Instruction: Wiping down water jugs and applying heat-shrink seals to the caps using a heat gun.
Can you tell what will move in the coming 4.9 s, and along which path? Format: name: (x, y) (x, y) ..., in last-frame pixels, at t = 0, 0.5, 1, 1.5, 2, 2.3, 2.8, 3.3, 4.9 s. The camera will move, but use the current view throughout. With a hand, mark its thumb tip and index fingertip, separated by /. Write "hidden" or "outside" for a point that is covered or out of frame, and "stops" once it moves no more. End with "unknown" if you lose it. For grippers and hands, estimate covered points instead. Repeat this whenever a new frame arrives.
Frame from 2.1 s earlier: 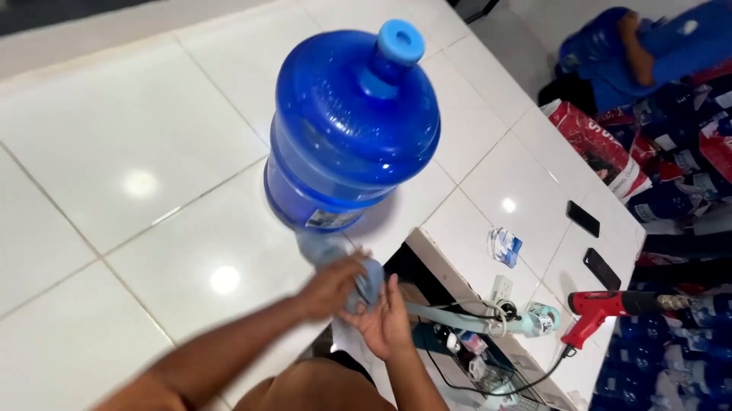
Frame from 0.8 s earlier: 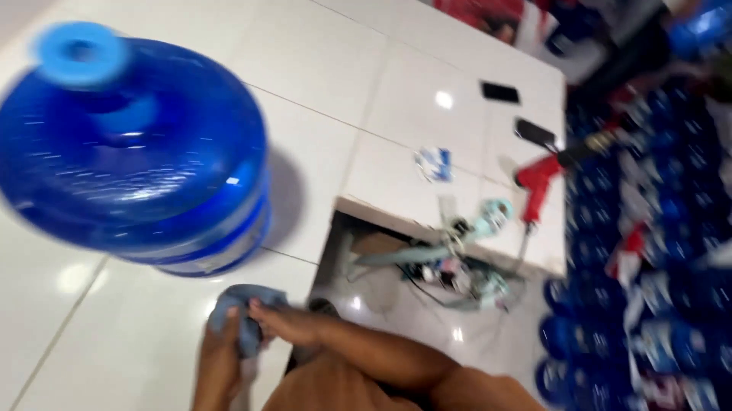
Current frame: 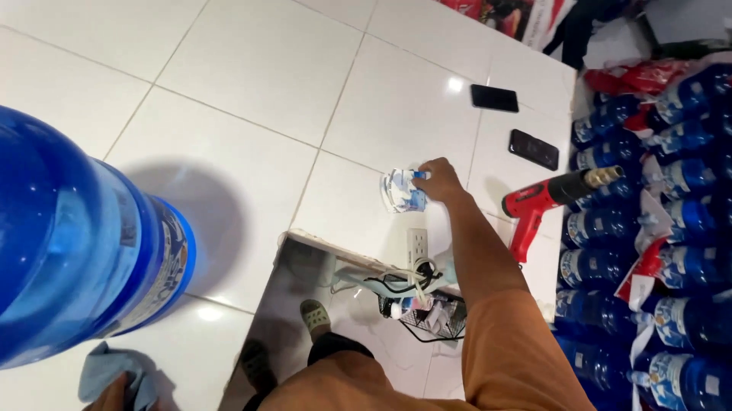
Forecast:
grey-blue cloth: (117, 396) (101, 396) stops
blue and white shrink seal: (409, 185) (411, 178) (283, 154) outside outside outside outside outside hidden
right hand: (414, 182)/(420, 170) (426, 169)/(427, 171) (311, 148)/(327, 171) outside outside outside outside outside (515, 238)/(573, 243)

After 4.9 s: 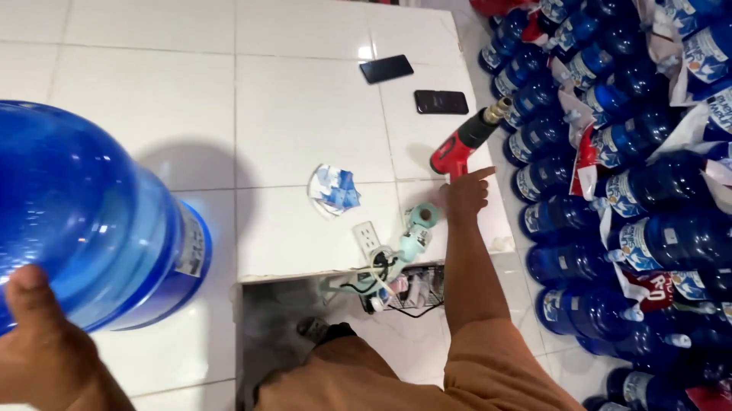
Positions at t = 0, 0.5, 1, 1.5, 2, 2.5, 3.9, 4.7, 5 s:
red heat gun: (460, 148) (479, 142) (491, 188) (425, 231) (433, 218) (434, 194) (389, 176) (347, 189) (321, 198)
right hand: (448, 186)/(497, 170) (469, 186)/(505, 167) (454, 256)/(464, 234) (380, 323)/(371, 275) (366, 371)/(348, 305) (383, 353)/(352, 304) (339, 366)/(308, 303) (300, 379)/(273, 319) (278, 377)/(250, 334)

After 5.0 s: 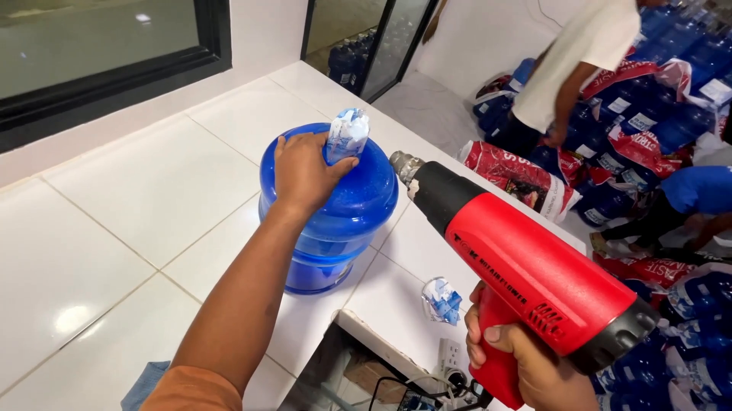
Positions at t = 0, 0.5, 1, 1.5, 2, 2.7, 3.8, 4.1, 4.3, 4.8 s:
large blue water jug: (327, 208) (327, 208) (327, 208) (327, 208) (327, 208) (327, 208) (345, 203) (353, 199) (364, 203) (373, 197)
blue and white shrink seal: (347, 135) (345, 136) (347, 138) (349, 138) (346, 138) (346, 141) (424, 134) stops
red heat gun: (523, 271) (531, 271) (537, 278) (543, 230) (523, 204) (517, 260) (533, 264) (538, 249) (547, 243) (574, 225)
left hand: (357, 159)/(337, 141) (357, 161)/(332, 141) (357, 164)/(331, 141) (358, 163)/(334, 141) (357, 164)/(333, 140) (357, 164)/(331, 141) (355, 248)/(344, 169) (405, 232)/(368, 171) (368, 245)/(354, 161) (371, 240)/(369, 161)
right hand: (485, 328)/(472, 301) (491, 332)/(479, 304) (492, 342)/(483, 306) (516, 300)/(495, 273) (499, 276)/(478, 251) (482, 326)/(471, 297) (504, 324)/(490, 298) (503, 308)/(494, 287) (514, 299)/(504, 278) (543, 284)/(530, 260)

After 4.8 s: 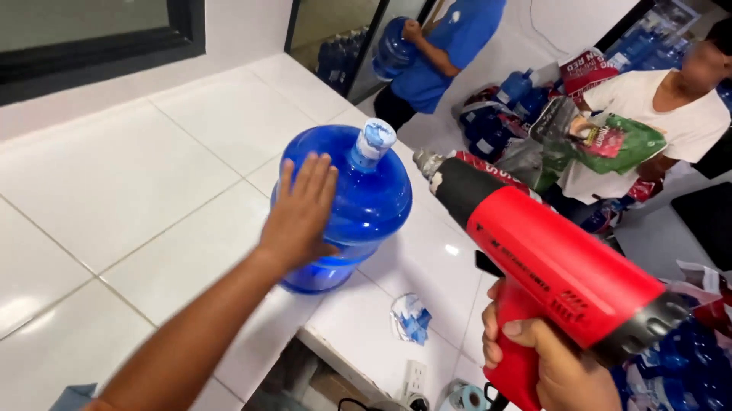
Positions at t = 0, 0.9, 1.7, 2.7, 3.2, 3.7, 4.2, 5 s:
large blue water jug: (341, 205) (349, 209) (348, 215) (352, 213) (350, 215) (358, 216) (358, 222) (365, 227)
red heat gun: (543, 263) (552, 226) (528, 275) (557, 228) (537, 272) (522, 288) (509, 289) (554, 298)
left hand: (334, 253)/(334, 169) (359, 252)/(347, 164) (346, 259)/(341, 171) (394, 262)/(367, 190) (388, 258)/(364, 188) (368, 263)/(352, 173) (361, 267)/(357, 175) (378, 275)/(370, 193)
right hand: (506, 327)/(494, 297) (524, 296)/(507, 272) (495, 340)/(484, 315) (530, 294)/(510, 270) (502, 330)/(491, 306) (490, 345)/(482, 324) (480, 352)/(472, 327) (518, 359)/(504, 334)

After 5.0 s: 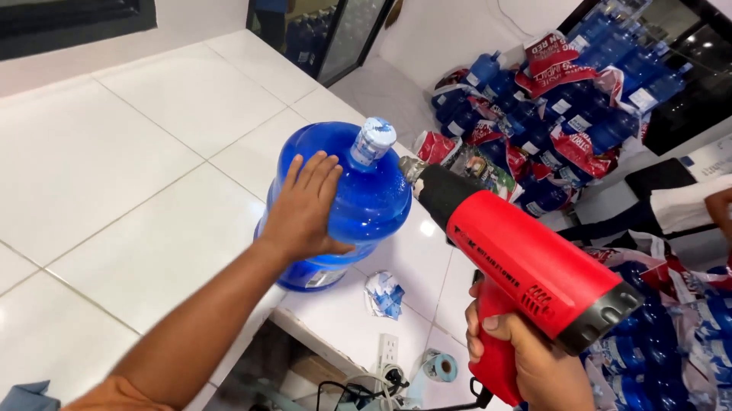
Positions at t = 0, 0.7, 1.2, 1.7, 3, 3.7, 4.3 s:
red heat gun: (517, 257) (491, 247) (514, 259) (548, 201) (530, 267) (547, 235) (518, 164)
left hand: (352, 250)/(341, 168) (333, 232)/(349, 140) (378, 241)/(344, 172) (367, 244)/(343, 162) (340, 175)/(313, 143) (378, 223)/(344, 166) (356, 212)/(348, 171)
right hand: (484, 316)/(472, 295) (461, 302)/(452, 285) (480, 317)/(473, 294) (525, 270)/(505, 247) (488, 328)/(480, 301) (494, 305)/(488, 275) (482, 235)/(475, 221)

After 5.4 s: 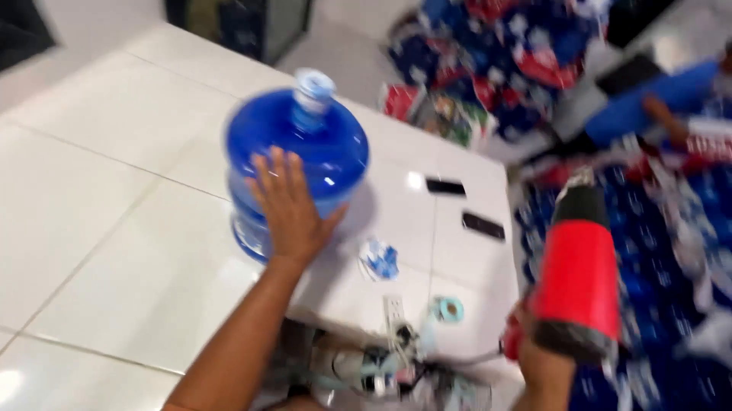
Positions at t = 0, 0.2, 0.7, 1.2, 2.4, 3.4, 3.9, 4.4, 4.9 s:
large blue water jug: (295, 166) (288, 158) (289, 155) (292, 153) (318, 190) stops
red heat gun: (574, 274) (549, 279) (531, 274) (519, 279) stops
pale teal sticker label strip: (440, 317) (440, 317) (440, 317) (440, 317) (430, 355) (480, 352) (483, 340) (476, 309) (474, 301)
left hand: (346, 203)/(293, 155) (355, 195)/(300, 159) (359, 197)/(306, 167) (351, 192)/(302, 156) (434, 329)/(440, 329) (466, 359)/(469, 343) (474, 336)/(474, 329) (482, 299)/(480, 303) (477, 299)/(478, 302)
right hand: (525, 314)/(537, 277) (511, 313)/(554, 296) (504, 298)/(540, 281) (507, 311)/(524, 303) (438, 357)/(440, 353) (517, 347)/(519, 343) (522, 334)/(521, 330) (525, 314)/(537, 300) (483, 306)/(486, 296)

